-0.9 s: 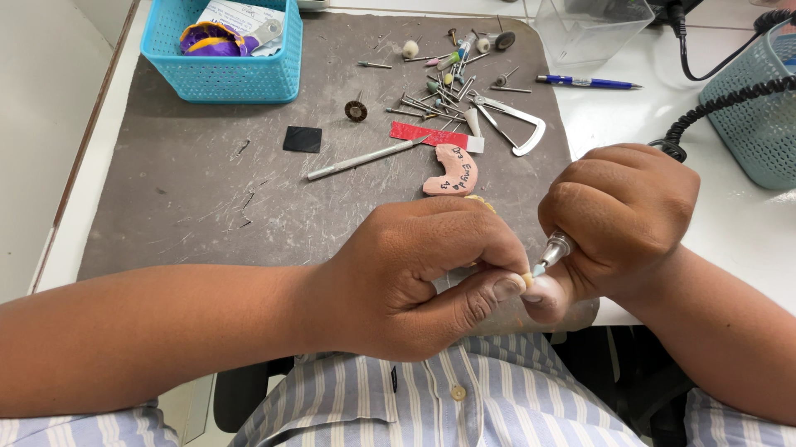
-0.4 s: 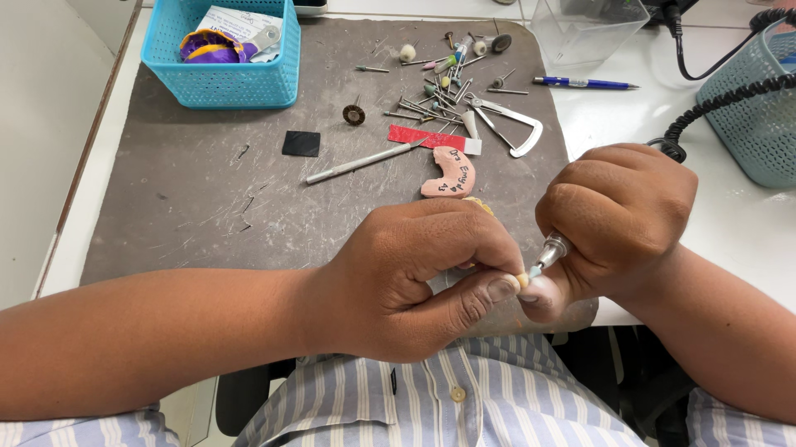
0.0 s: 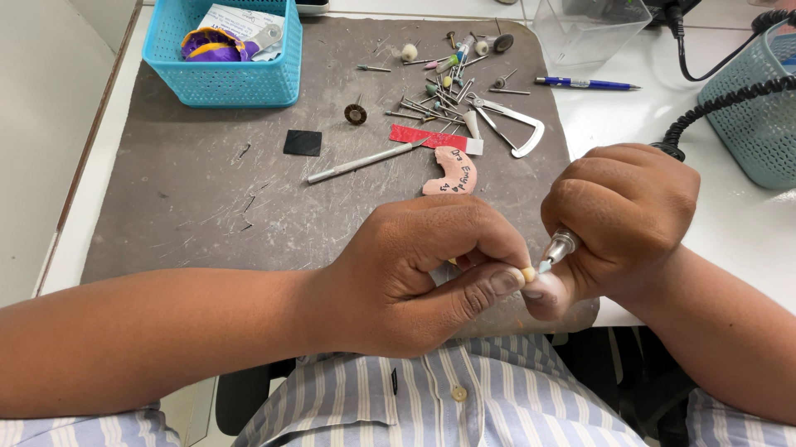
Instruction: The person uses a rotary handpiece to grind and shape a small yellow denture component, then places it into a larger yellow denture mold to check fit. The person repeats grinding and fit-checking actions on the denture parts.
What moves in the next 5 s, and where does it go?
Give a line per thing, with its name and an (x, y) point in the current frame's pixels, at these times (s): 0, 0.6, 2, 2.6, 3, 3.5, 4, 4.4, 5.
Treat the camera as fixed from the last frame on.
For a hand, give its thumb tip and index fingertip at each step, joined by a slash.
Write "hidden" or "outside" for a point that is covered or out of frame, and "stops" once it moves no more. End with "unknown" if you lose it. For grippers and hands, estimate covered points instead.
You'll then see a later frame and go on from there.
rotary dental handpiece: (563, 243) (559, 242) (558, 241) (558, 233) (556, 237) (555, 242) (556, 240) (557, 236) (603, 252)
small yellow tooth-shaped denture piece: (529, 274) (525, 266) (524, 265) (522, 261) (522, 267) (522, 269) (521, 267) (521, 264) (515, 244)
left hand: (511, 282)/(509, 279) (509, 275)/(500, 278) (507, 276)/(498, 279) (506, 273)/(497, 270) (504, 277)/(494, 276) (505, 279)/(500, 279) (504, 279)/(495, 277) (499, 279)/(496, 271) (501, 273)/(493, 256)
right hand: (512, 297)/(572, 231) (511, 299)/(572, 227) (508, 293)/(568, 223) (506, 290)/(571, 222) (503, 293)/(573, 226) (504, 299)/(570, 226) (503, 303)/(568, 223) (506, 288)/(573, 224) (516, 249)/(528, 197)

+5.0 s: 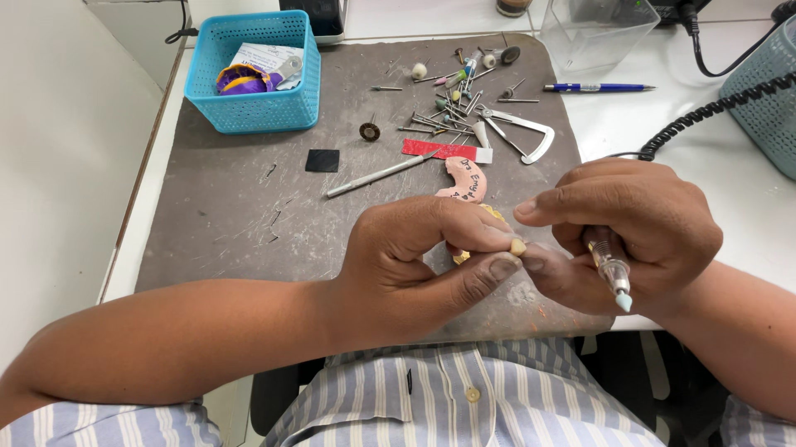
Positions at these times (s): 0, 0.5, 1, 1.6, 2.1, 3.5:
rotary dental handpiece: (606, 252) (605, 265) (600, 267) (563, 243) (557, 251) (552, 251)
small yellow tooth-shaped denture piece: (517, 247) (518, 243) (518, 243) (512, 270) (509, 274) (507, 275)
left hand: (505, 275)/(496, 259) (504, 272)/(499, 262) (503, 267)/(498, 263) (505, 288)/(488, 279) (498, 295)/(482, 284) (507, 295)/(482, 287)
right hand: (522, 252)/(529, 201) (522, 252)/(528, 217) (518, 253)/(528, 220) (514, 281)/(567, 237) (502, 286)/(571, 240) (493, 302)/(568, 245)

